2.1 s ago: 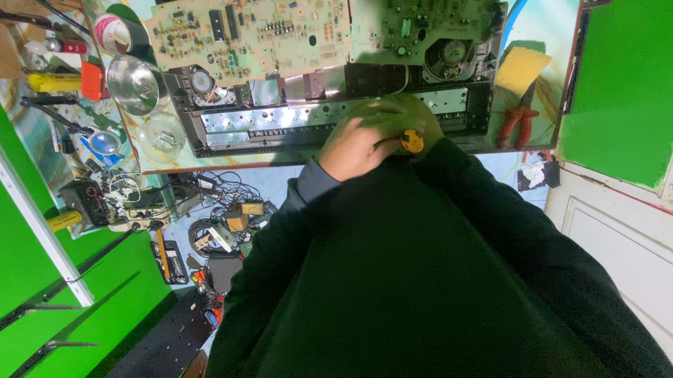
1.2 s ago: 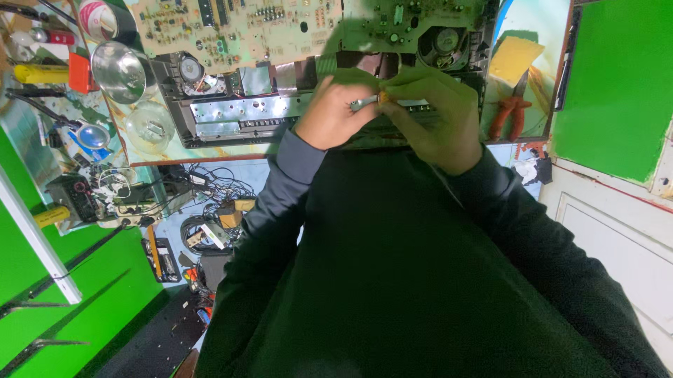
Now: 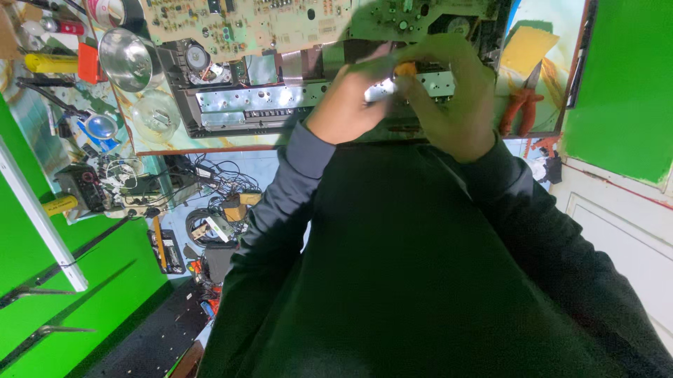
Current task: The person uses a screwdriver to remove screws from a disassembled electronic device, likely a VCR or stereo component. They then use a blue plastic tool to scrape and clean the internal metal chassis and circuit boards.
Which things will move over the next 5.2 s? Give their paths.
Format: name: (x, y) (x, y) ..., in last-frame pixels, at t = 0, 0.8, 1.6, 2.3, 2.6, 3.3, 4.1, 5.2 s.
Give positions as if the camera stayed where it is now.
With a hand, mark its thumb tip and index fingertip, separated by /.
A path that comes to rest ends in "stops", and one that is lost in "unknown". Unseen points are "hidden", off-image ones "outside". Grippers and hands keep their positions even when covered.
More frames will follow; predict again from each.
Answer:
long screwdriver with orange and black handle: (404, 71) (394, 93) (401, 76) (403, 87) (409, 94) (406, 84) (405, 87) (393, 91)
left hand: (394, 97)/(404, 68) (392, 102)/(399, 91) (402, 90)/(402, 59) (396, 94)/(406, 61) (408, 101)/(414, 82) (398, 96)/(410, 77) (393, 96)/(405, 78) (390, 110)/(400, 81)
right hand: (401, 81)/(406, 60) (400, 99)/(393, 82) (404, 87)/(408, 59) (404, 91)/(409, 70) (405, 94)/(400, 78) (416, 93)/(401, 61) (399, 104)/(403, 66) (402, 100)/(403, 71)

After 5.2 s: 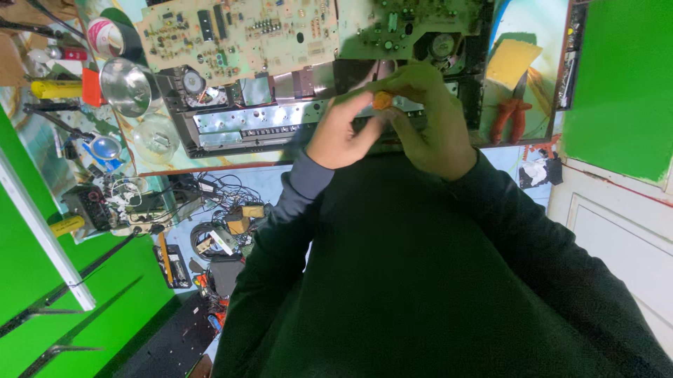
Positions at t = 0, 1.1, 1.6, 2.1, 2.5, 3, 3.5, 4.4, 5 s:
long screwdriver with orange and black handle: (382, 102) (372, 97) (390, 84) (381, 91) (372, 99) (394, 106) (407, 96) (392, 95) (403, 99)
left hand: (381, 120)/(389, 92) (383, 105)/(381, 82) (381, 107)/(386, 92) (374, 106)/(385, 100) (378, 117)/(384, 104) (385, 108)/(400, 90) (394, 106)/(388, 85) (383, 104)/(377, 85) (386, 113)/(385, 89)
right hand: (390, 110)/(388, 83) (372, 109)/(369, 90) (389, 93)/(386, 68) (386, 106)/(386, 76) (369, 124)/(388, 91) (396, 110)/(389, 91) (391, 104)/(395, 75) (389, 107)/(394, 83) (388, 106)/(394, 82)

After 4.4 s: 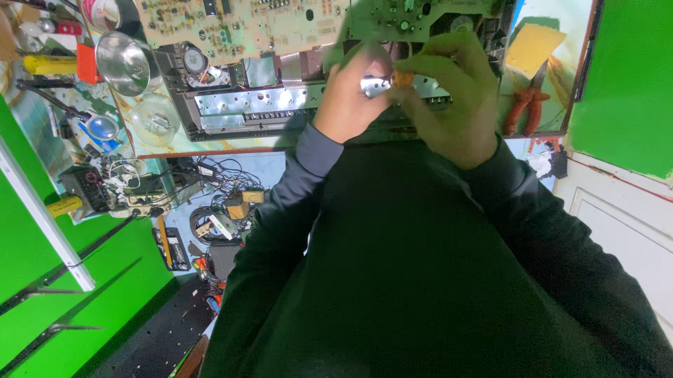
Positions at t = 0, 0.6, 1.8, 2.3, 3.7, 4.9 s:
long screwdriver with orange and black handle: (402, 79) (413, 83) (399, 79) (401, 72) (356, 168) (467, 131)
left hand: (391, 89)/(385, 67) (394, 98)/(393, 72) (392, 94)/(395, 74) (391, 92)/(396, 71) (346, 64)/(354, 63) (381, 88)/(387, 79)
right hand: (400, 92)/(407, 65) (398, 90)/(406, 63) (414, 81)/(405, 59) (411, 81)/(404, 59) (390, 137)/(381, 112) (389, 95)/(392, 86)

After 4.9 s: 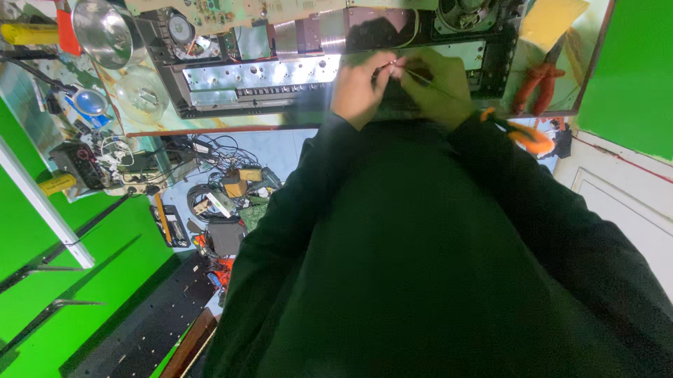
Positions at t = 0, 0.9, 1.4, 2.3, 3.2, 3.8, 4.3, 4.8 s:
long screwdriver with orange and black handle: (482, 114) (475, 96) (481, 93) (523, 69) (484, 54) (407, 55) (379, 110) hidden
left hand: (390, 65)/(397, 55) (385, 68)/(374, 66) (385, 67)/(376, 63) (391, 65)/(393, 57) (399, 61)/(407, 59) (372, 30)/(386, 29) (389, 39)/(399, 36) (402, 50)/(406, 49)
right hand: (399, 74)/(402, 63) (397, 68)/(399, 62) (397, 68)/(400, 63) (410, 59)/(405, 58) (435, 33)/(403, 43) (420, 50)/(416, 49) (408, 58)/(414, 42) (419, 60)/(422, 40)

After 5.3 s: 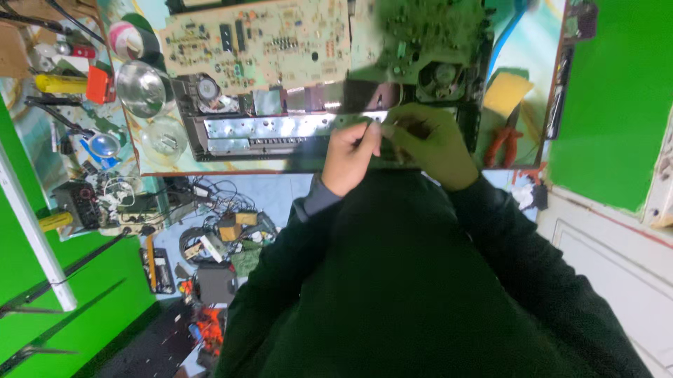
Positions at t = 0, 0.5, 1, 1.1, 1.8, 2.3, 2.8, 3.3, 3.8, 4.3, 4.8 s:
left hand: (376, 126)/(375, 146) (254, 168)/(243, 171) (112, 220)/(119, 222) (102, 224)/(110, 219) (55, 149)/(63, 146) (40, 110)/(57, 113) (90, 99)/(102, 95) (126, 105)/(136, 102) (107, 100)/(117, 105) (5, 74)/(30, 80) outside/(12, 74)
right hand: (389, 131)/(386, 125) (278, 163)/(275, 155) (114, 222)/(109, 212) (111, 223)/(107, 214) (70, 146)/(74, 134) (34, 112)/(39, 106) (110, 92)/(112, 89) (123, 96)/(123, 92) (118, 89)/(121, 87) (43, 131)/(44, 124) (35, 125)/(31, 120)

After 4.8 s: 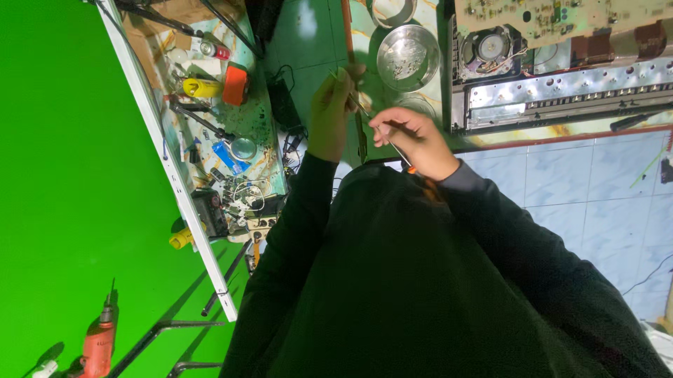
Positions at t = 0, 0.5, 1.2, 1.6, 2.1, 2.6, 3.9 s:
long screwdriver with orange and black handle: (405, 161) (504, 66) outside outside outside outside outside
left hand: (339, 74)/(360, 72) (378, 101)/(398, 104) (630, 119)/(608, 135) outside outside outside outside
right hand: (384, 131)/(374, 126) (448, 84)/(437, 86) outside/(671, 136) outside outside outside outside

